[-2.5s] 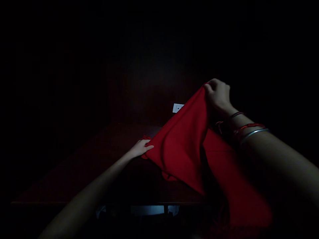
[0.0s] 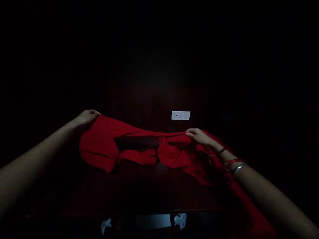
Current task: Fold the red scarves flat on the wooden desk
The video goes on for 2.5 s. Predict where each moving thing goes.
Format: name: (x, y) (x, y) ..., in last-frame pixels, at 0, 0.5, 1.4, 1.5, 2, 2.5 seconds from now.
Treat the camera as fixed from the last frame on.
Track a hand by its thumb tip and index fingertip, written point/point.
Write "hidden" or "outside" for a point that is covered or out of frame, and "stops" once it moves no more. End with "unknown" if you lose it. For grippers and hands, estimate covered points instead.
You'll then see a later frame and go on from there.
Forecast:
red fringed scarf: (150, 141) (181, 158) (162, 168) (159, 167) (157, 154) (187, 150)
right hand: (186, 134)/(185, 137) (178, 121)/(181, 126) (198, 130)/(198, 128) (188, 140)/(185, 135) (171, 143)/(173, 147) (213, 98)/(212, 104)

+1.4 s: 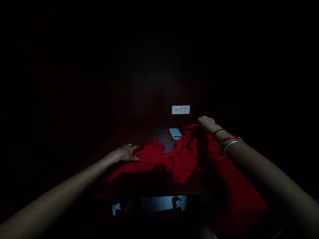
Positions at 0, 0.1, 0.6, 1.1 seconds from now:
red fringed scarf: (162, 159) (160, 159) (157, 148) (184, 144)
left hand: (138, 160)/(137, 147) (129, 164)/(130, 151) (118, 122)/(113, 117) (113, 148)/(116, 141)
right hand: (195, 125)/(196, 123) (186, 135)/(184, 130) (170, 138)/(172, 141) (209, 95)/(208, 101)

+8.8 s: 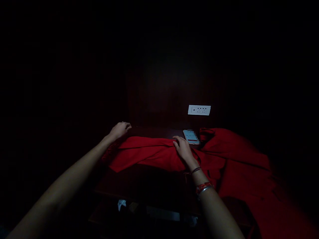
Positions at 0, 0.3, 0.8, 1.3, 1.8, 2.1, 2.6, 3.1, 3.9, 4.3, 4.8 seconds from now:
red fringed scarf: (152, 154) (155, 159) (152, 154) (154, 153) (156, 148) (154, 149) (157, 151) (156, 155) (154, 156) (147, 151) (147, 151)
left hand: (132, 128)/(132, 131) (146, 155)/(146, 150) (145, 132)/(146, 134) (140, 137)/(142, 132) (139, 129)/(141, 130) (137, 132)/(135, 130) (158, 135)/(161, 136) (157, 141)/(155, 133) (159, 147)/(163, 139) (171, 153)/(173, 146) (167, 147)/(170, 148)
right hand: (174, 142)/(171, 138) (167, 152)/(167, 140) (168, 145)/(166, 143) (177, 143)/(174, 141) (201, 140)/(200, 141) (204, 136)/(204, 137) (195, 142)/(193, 139) (198, 149)/(196, 142) (201, 154)/(200, 153) (180, 153)/(178, 147) (208, 146)/(204, 147)

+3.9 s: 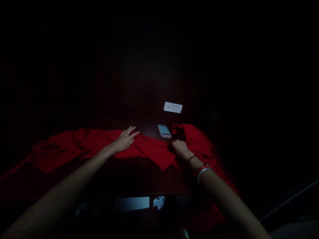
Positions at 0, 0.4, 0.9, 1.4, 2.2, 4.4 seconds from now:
red fringed scarf: (127, 149) (122, 143) (121, 142) (127, 145) (136, 139) (135, 152)
left hand: (134, 139)/(139, 131) (147, 144)/(149, 138) (143, 138)/(145, 139) (134, 129)/(134, 131) (121, 123)/(122, 122) (155, 144)/(154, 142)
right hand: (172, 145)/(172, 144) (156, 143)/(154, 138) (179, 137)/(176, 138) (176, 148)/(176, 148) (228, 110)/(228, 110) (204, 146)/(202, 144)

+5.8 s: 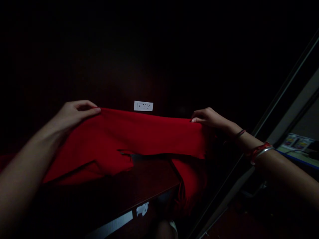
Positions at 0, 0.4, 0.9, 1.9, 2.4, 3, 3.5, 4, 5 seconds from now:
red fringed scarf: (105, 143) (109, 149) (103, 155) (98, 157) (92, 160) (92, 162) (89, 163) (89, 164) (86, 166)
left hand: (102, 109)/(98, 108) (110, 119)/(110, 117) (141, 166)/(147, 158) (134, 161)/(139, 161) (142, 161)/(142, 161) (141, 155)/(142, 155) (141, 155)/(141, 157) (148, 159)/(151, 153) (150, 162)/(153, 150)
right hand: (191, 121)/(192, 121) (185, 124)/(185, 124) (181, 142)/(180, 138) (177, 154)/(174, 155) (174, 157)/(171, 151) (180, 140)/(177, 138) (176, 141)/(176, 143) (168, 140)/(167, 142) (170, 136)/(169, 139)

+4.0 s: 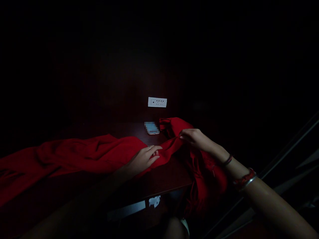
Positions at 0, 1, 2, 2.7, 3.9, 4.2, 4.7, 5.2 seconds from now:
red fringed scarf: (107, 154) (105, 155) (107, 154) (104, 153) (100, 154) stops
left hand: (159, 155)/(162, 150) (161, 158)/(164, 146) (141, 133)/(143, 136) (129, 142)/(133, 143) (129, 145)/(132, 145) (129, 145)/(132, 145) (129, 145)/(133, 145) (129, 142)/(132, 142)
right hand: (181, 137)/(180, 140) (183, 133)/(182, 137) (192, 128)/(188, 128) (180, 154)/(177, 154) (177, 163)/(172, 163) (178, 161)/(174, 162) (185, 155)/(183, 156) (183, 150)/(182, 145)

